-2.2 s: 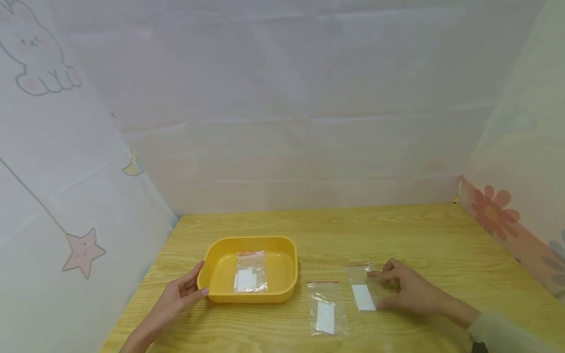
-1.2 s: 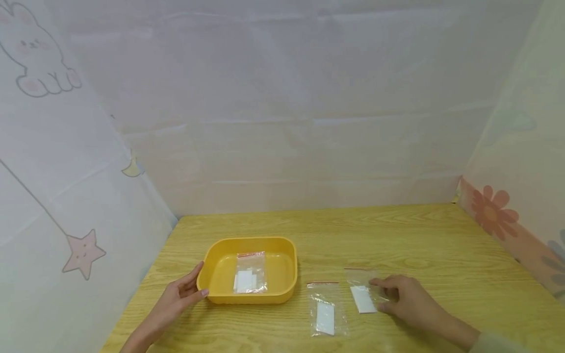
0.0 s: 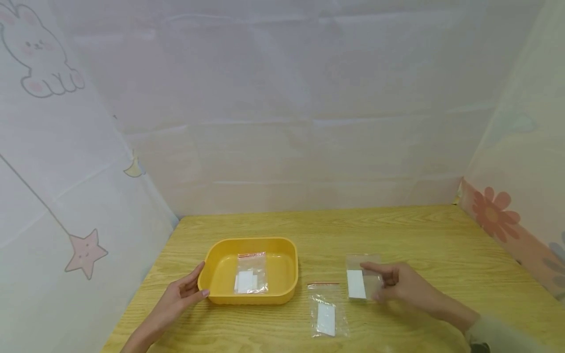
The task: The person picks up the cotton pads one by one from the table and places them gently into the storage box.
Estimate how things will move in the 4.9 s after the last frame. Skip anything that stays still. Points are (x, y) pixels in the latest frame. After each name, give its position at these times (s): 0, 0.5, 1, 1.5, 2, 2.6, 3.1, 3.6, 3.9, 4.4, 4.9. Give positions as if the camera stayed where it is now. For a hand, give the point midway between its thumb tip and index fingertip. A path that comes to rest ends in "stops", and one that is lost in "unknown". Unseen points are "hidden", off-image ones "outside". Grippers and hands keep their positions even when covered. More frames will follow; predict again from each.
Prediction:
cotton pad in clear zip bag: (364, 277) (343, 260) (303, 247) (264, 259) (249, 268) (248, 273) stops
cotton pad in clear zip bag: (327, 311) (327, 311) (327, 311) (327, 311) (327, 311) (327, 311) (327, 311) (327, 311) (327, 311) (327, 310) (337, 291)
right hand: (373, 279) (351, 262) (311, 252) (268, 257) (251, 266) (253, 271) (255, 274) (291, 255) (331, 285) (346, 313) (353, 295)

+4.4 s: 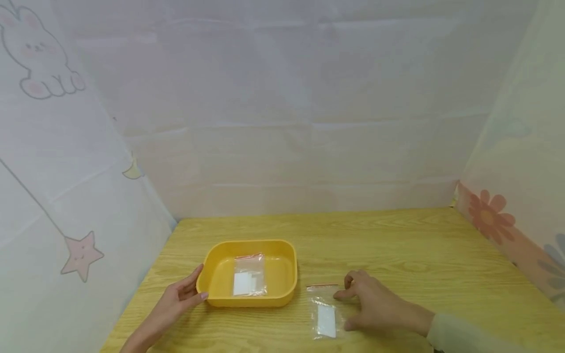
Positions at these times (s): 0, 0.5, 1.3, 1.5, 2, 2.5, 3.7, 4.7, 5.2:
cotton pad in clear zip bag: (327, 312) (336, 293) (337, 284) (336, 285) (336, 280) (341, 271) (281, 249) (248, 273) (247, 277)
right hand: (345, 315) (352, 297) (352, 292) (352, 291) (350, 281) (348, 275) (286, 248) (251, 270) (250, 274)

